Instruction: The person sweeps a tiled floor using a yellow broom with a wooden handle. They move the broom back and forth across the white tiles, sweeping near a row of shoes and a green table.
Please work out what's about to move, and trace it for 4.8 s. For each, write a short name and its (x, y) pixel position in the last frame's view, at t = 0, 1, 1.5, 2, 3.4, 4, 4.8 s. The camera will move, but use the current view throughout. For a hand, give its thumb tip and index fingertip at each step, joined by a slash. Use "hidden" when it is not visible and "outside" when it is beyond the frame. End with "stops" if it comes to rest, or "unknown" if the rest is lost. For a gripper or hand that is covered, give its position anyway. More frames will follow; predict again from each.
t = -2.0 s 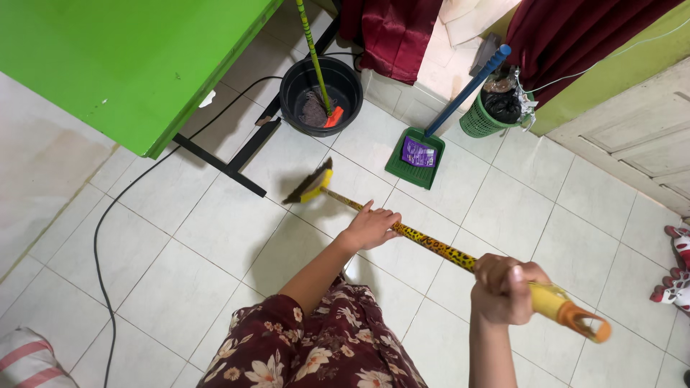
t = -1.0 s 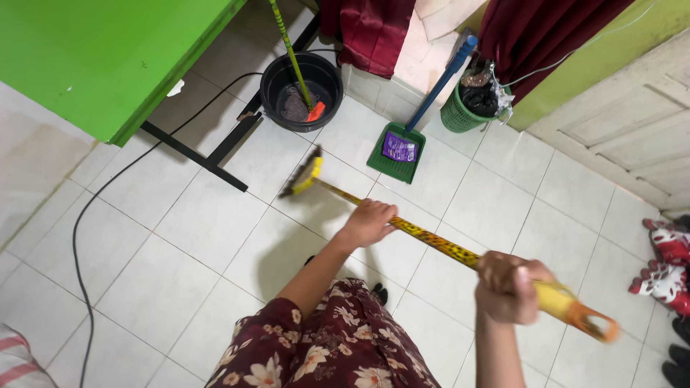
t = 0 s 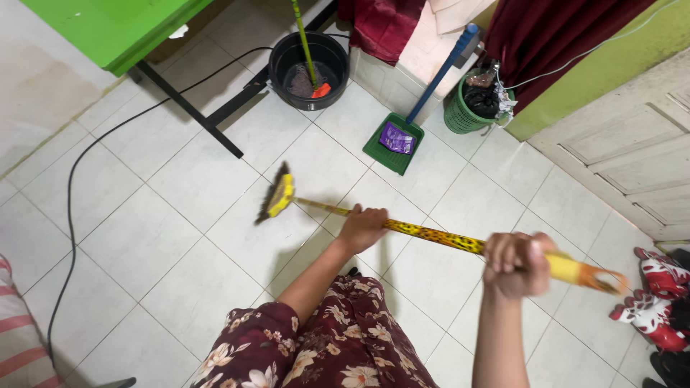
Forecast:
yellow broom with leopard-print handle: (404, 227) (323, 283) (305, 304) (320, 303) (385, 256) (431, 230) (479, 243)
left hand: (387, 230)/(380, 224) (320, 276)/(313, 267) (306, 294)/(297, 285) (316, 294)/(303, 278) (363, 253)/(354, 240) (405, 225)/(401, 210) (450, 239)/(444, 229)
right hand: (531, 246)/(523, 264) (416, 318)/(423, 334) (384, 325)/(392, 343) (423, 359)/(433, 369) (484, 271)/(489, 287) (548, 271)/(546, 285) (638, 289)/(631, 303)

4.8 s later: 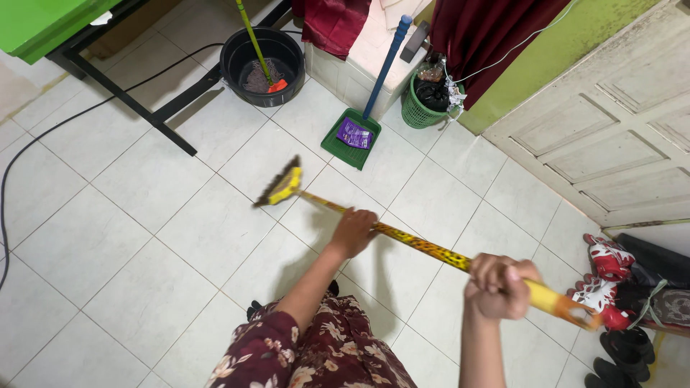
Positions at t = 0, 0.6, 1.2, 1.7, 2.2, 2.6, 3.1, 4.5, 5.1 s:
yellow broom with leopard-print handle: (394, 233) (375, 244) (303, 255) (297, 282) (247, 291) (256, 350) outside outside outside
left hand: (378, 232)/(373, 222) (364, 242)/(360, 232) (296, 250)/(292, 237) (305, 271)/(303, 260) (257, 280)/(255, 263) (270, 328)/(269, 313) (228, 353)/(224, 337) (36, 353)/(37, 337) outside
right hand: (511, 269)/(506, 283) (459, 269)/(460, 288) (372, 287)/(371, 303) (315, 371)/(317, 387) (298, 343)/(298, 363) outside outside outside outside

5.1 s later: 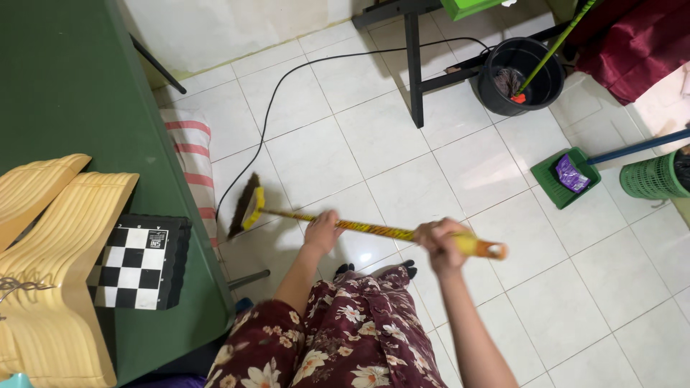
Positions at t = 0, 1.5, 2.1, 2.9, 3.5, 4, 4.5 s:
yellow broom with leopard-print handle: (358, 226) (489, 170) (436, 145) (448, 151) (406, 128) (428, 152) (529, 198)
left hand: (345, 229)/(338, 220) (457, 178)/(453, 168) (405, 156)/(404, 146) (432, 166)/(435, 156) (384, 140)/(389, 130) (406, 164)/(407, 155) (489, 199)/(494, 190)
right hand: (446, 231)/(448, 244) (604, 182)/(603, 201) (533, 149)/(531, 165) (507, 172)/(498, 189) (469, 137)/(463, 154) (489, 157)/(482, 179) (649, 247)/(637, 260)

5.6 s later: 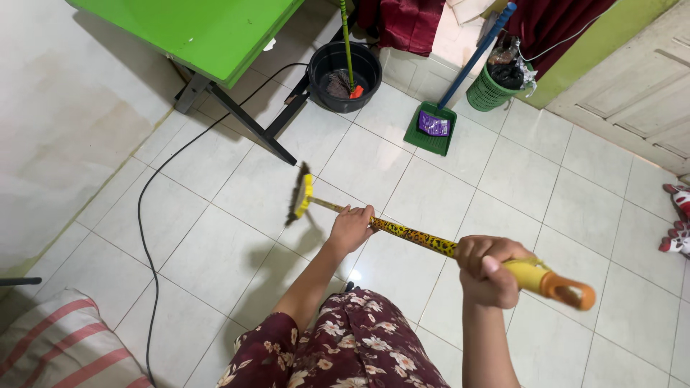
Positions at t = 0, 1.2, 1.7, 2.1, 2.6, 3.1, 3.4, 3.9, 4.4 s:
yellow broom with leopard-print handle: (395, 228) (331, 312) (320, 321) (417, 302) (411, 306) (498, 299) (463, 284) (406, 265) (330, 229)
left hand: (375, 230)/(367, 218) (328, 304)/(318, 290) (316, 314)/(306, 306) (396, 290)/(389, 278) (391, 303)/(379, 295) (464, 282)/(457, 271) (430, 274)/(423, 262) (395, 264)/(383, 252) (333, 233)/(322, 224)
right hand: (490, 262)/(493, 275) (426, 365)/(432, 375) (389, 341)/(399, 355) (547, 379)/outside (516, 310)/(527, 326) (641, 377)/outside (617, 341)/(617, 351) (515, 277)/(521, 294) (428, 238)/(436, 250)

